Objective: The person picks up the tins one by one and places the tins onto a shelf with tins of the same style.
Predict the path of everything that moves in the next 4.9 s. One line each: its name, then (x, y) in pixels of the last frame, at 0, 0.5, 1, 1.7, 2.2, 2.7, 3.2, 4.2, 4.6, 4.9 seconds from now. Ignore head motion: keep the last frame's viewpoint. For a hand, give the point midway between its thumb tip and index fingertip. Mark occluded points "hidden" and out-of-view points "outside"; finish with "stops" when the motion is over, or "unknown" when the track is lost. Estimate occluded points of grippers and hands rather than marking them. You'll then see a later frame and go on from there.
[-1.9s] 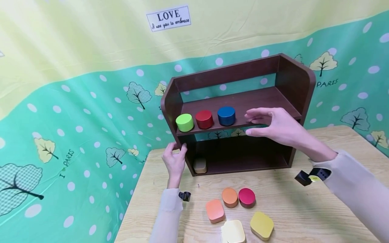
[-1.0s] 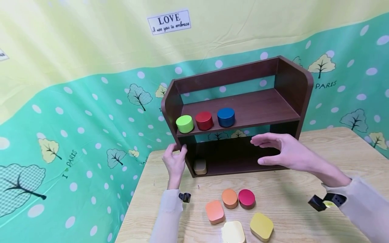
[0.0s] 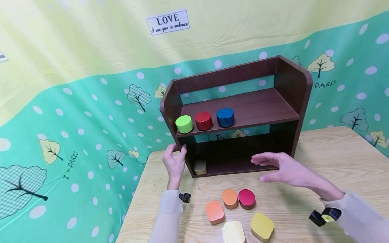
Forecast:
right hand: (254, 170) (253, 177) (252, 186) (250, 194) (248, 197) (246, 199) stops

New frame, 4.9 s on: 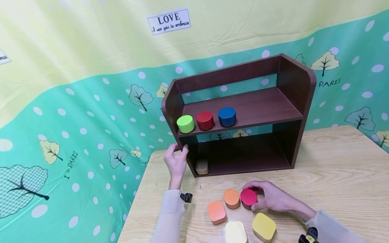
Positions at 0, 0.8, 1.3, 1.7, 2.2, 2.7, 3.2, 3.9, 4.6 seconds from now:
red round tin: (249, 198) (250, 198) (251, 197) (251, 196) (251, 194) (252, 193) (252, 190) (254, 185) (257, 176)
right hand: (246, 201) (247, 201) (247, 200) (248, 198) (248, 197) (248, 194) (249, 191) (251, 186) (254, 178)

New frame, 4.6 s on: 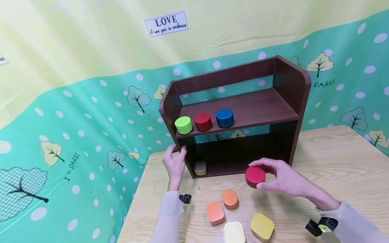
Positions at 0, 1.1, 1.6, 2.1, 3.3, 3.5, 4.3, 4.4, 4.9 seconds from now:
red round tin: (255, 176) (257, 160) (256, 152) (255, 143) (256, 116) (255, 115) (247, 114) stops
right hand: (251, 178) (253, 160) (253, 151) (251, 143) (253, 114) (253, 111) (244, 111) stops

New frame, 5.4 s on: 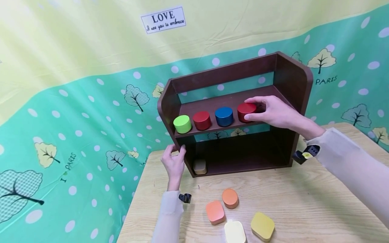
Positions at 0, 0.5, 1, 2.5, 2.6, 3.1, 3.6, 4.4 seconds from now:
right hand: (244, 110) (249, 109) (256, 116) (245, 166) (244, 169) (238, 181) (235, 188) (234, 198)

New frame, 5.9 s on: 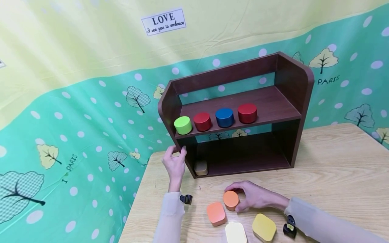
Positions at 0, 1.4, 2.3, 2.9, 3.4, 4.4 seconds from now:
orange round tin: (231, 200) (236, 196) (245, 181) (250, 175) (254, 170) (259, 163)
right hand: (229, 203) (234, 199) (242, 182) (246, 176) (250, 171) (256, 164)

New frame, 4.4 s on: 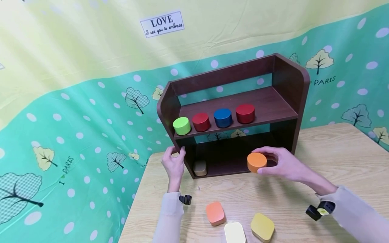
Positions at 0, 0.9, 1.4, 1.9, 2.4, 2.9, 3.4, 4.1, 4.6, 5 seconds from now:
orange round tin: (257, 162) (262, 155) (266, 149) (268, 143) (272, 137) (273, 128) (273, 124) (272, 113) (270, 111) (270, 108)
right hand: (254, 163) (259, 155) (263, 148) (266, 142) (269, 134) (272, 125) (272, 121) (269, 110) (268, 107) (269, 105)

